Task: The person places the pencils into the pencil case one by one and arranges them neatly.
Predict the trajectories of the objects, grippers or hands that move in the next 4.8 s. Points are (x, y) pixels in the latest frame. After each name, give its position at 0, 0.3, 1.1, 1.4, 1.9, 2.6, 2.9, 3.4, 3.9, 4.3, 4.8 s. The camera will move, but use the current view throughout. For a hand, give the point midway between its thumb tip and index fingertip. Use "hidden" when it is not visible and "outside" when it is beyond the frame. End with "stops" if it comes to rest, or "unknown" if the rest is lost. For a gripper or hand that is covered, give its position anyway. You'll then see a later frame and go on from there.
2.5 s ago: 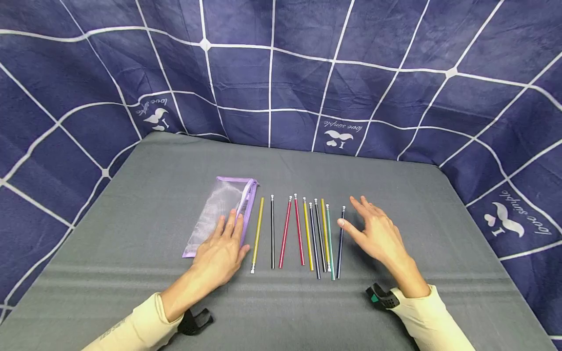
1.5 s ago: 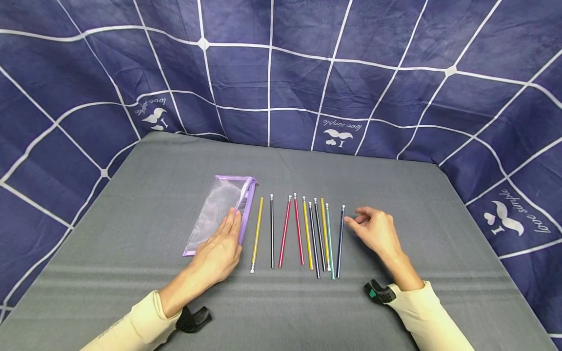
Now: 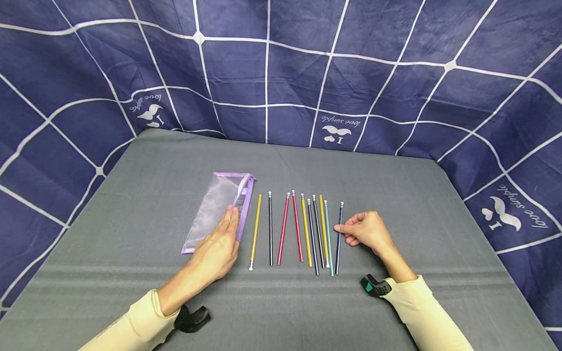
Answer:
dark blue pencil: (339, 238) (339, 238) (339, 238) (342, 239) (344, 238) (340, 232) (336, 229) (327, 226) (316, 225) (307, 223) (295, 222)
right hand: (339, 232) (339, 231) (339, 232) (340, 233) (341, 231) (338, 226) (334, 222) (325, 219) (314, 217) (304, 215) (291, 214)

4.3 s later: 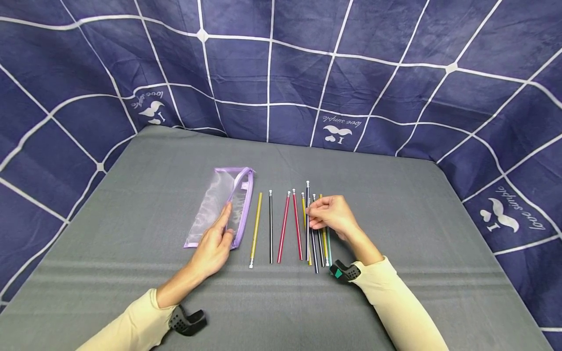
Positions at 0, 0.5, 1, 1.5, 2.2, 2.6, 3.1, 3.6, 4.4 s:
dark blue pencil: (308, 221) (296, 220) (284, 219) (276, 215) (262, 213) (253, 212) (247, 209) (242, 208) hidden
right hand: (305, 214) (292, 213) (279, 212) (271, 207) (257, 205) (247, 203) (241, 201) (237, 199) (231, 198)

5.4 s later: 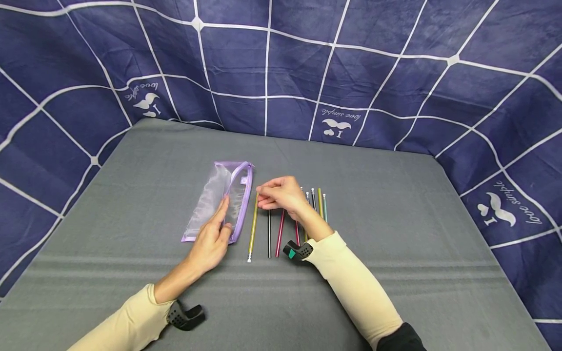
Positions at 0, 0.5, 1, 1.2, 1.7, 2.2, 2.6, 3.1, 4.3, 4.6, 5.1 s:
right hand: (253, 192) (280, 192) (297, 193) (301, 194) (314, 197) (322, 200) (323, 205) (323, 211) (326, 212) (328, 212) (332, 208)

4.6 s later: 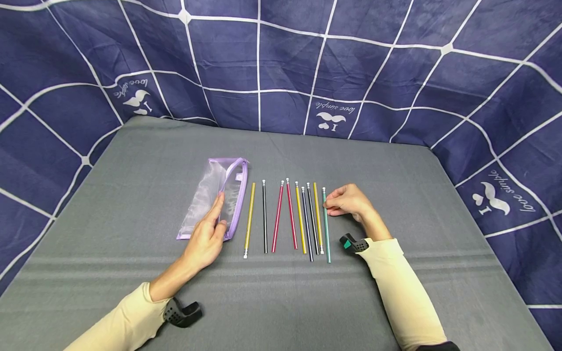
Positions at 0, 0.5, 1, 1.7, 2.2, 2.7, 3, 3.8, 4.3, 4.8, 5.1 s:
teal pencil: (327, 225) (329, 222) (328, 217) (304, 207) (289, 203) (276, 200) (268, 198) (252, 195) (241, 197) (234, 196) (230, 197)
right hand: (323, 206) (327, 203) (328, 197) (305, 187) (291, 184) (278, 181) (270, 179) (256, 176) (244, 179) (233, 181) (229, 181)

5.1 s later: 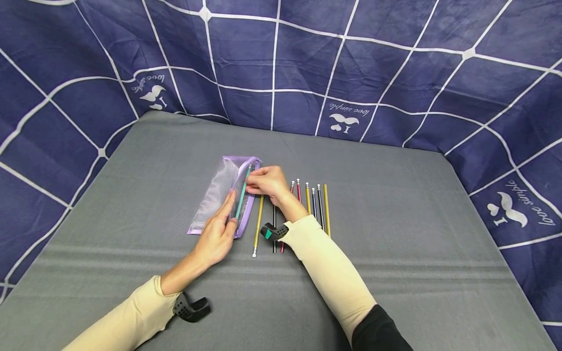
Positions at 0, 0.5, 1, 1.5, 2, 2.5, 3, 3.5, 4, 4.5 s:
right hand: (242, 180) (238, 180) (245, 178) (263, 179) (283, 179) (309, 183) (325, 187) (325, 193) (324, 197) (324, 200)

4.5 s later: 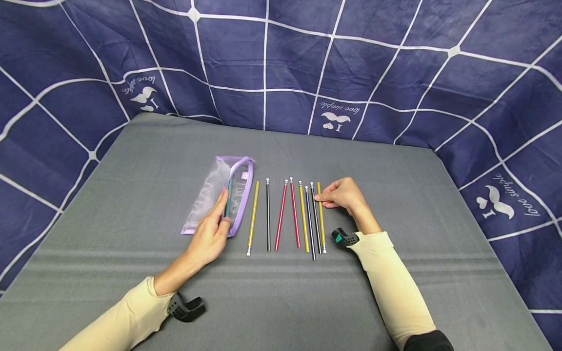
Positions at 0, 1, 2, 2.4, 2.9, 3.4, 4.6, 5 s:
yellow pencil: (321, 217) (324, 216) (304, 199) (293, 196) (281, 194) (269, 191) (243, 192) (242, 191)
right hand: (316, 198) (320, 196) (306, 180) (296, 177) (286, 175) (275, 173) (247, 178) (245, 177)

